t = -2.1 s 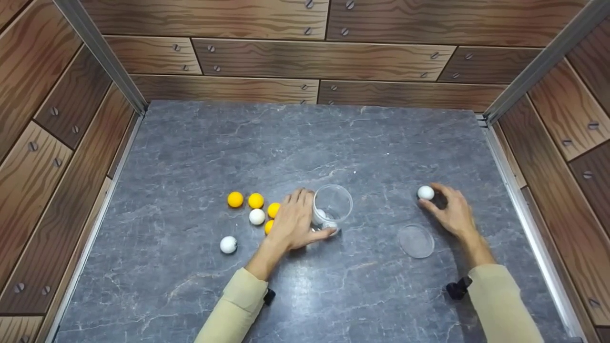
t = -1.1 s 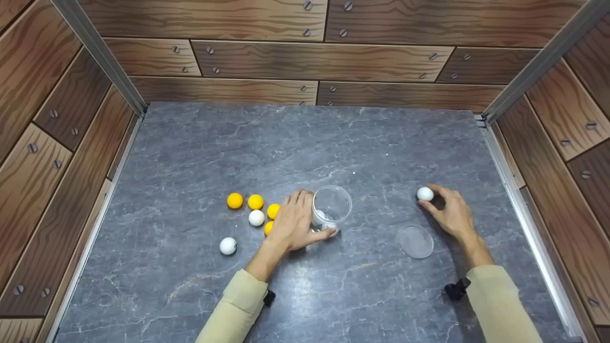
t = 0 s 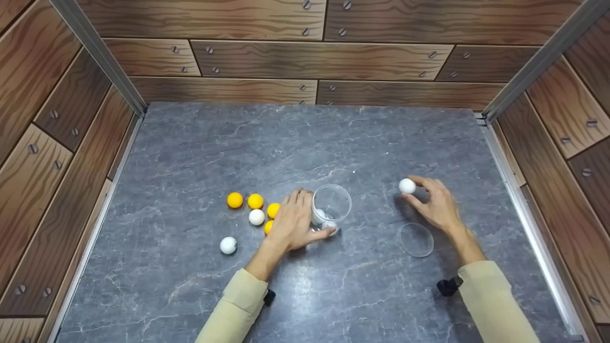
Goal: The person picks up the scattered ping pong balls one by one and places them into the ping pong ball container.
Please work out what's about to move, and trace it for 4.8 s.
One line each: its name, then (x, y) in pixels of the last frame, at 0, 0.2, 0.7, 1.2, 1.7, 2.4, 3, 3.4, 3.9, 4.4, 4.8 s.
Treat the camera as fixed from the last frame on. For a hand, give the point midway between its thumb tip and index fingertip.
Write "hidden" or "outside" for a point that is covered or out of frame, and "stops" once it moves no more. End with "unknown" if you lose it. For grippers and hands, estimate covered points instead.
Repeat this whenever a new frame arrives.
white ping pong ball: (407, 186) (404, 185) (396, 186) (385, 187) (374, 189) (357, 186) (344, 190) (339, 193) (336, 196) (332, 212) (332, 212)
right hand: (412, 192) (409, 191) (400, 192) (390, 193) (380, 194) (363, 193) (350, 196) (345, 199) stops

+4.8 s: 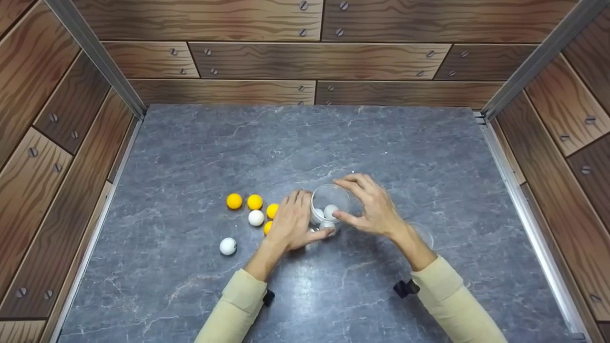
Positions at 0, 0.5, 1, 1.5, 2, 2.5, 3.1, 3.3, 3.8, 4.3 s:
left hand: (331, 216) (331, 215) (330, 216) (329, 217) (330, 218) (329, 218) (323, 218) (317, 219) (295, 224) (270, 232)

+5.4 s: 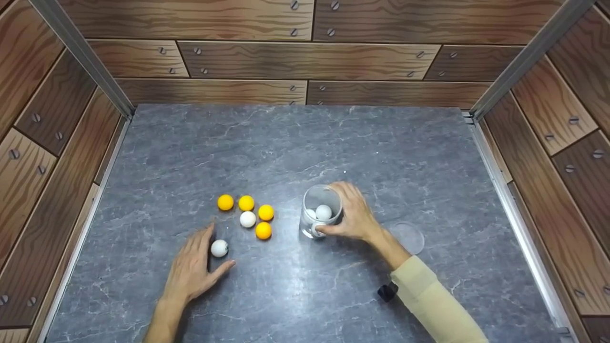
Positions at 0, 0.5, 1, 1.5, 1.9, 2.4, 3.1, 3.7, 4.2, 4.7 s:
white ping pong ball with black logo: (219, 248) (219, 248) (220, 248) (220, 246) (222, 241) (233, 234) (248, 222) (262, 213) (270, 209) (280, 207)
left hand: (235, 245) (235, 247) (235, 247) (233, 247) (237, 242) (247, 236) (260, 225) (274, 216) (283, 212) (292, 209)

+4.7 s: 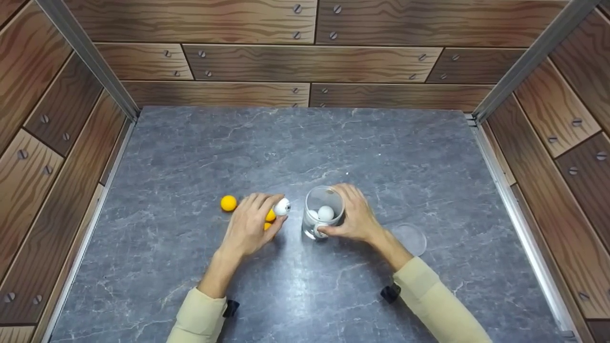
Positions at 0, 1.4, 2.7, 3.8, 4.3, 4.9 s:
white ping pong ball with black logo: (282, 207) (324, 201) hidden hidden hidden hidden
left hand: (294, 210) (336, 204) (339, 204) (326, 210) (307, 212) (284, 213)

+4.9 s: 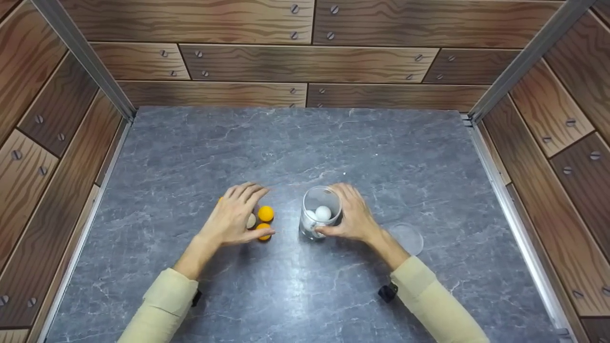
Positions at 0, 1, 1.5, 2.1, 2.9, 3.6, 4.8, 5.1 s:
orange ping pong ball: (226, 204) (226, 204) (226, 204) (226, 204) (226, 203) (226, 201) (237, 195) (244, 194)
left hand: (282, 213) (249, 205) (245, 204) (245, 206) (243, 206) (240, 204) (251, 197) (257, 196)

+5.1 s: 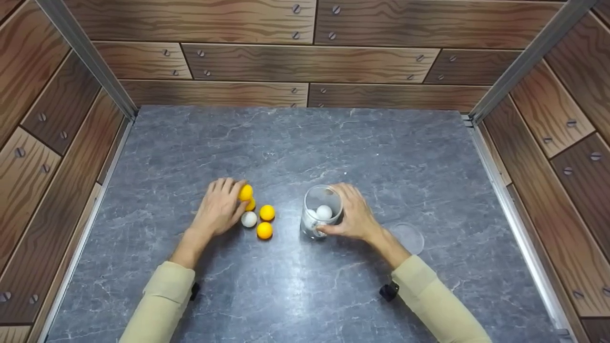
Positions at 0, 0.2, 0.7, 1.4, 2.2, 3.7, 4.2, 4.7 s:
orange ping pong ball: (246, 192) (250, 193) (263, 194) (277, 196) (299, 195) (321, 196) (323, 199) (327, 216)
left hand: (258, 195) (263, 196) (276, 197) (291, 199) (311, 198) (334, 198) stops

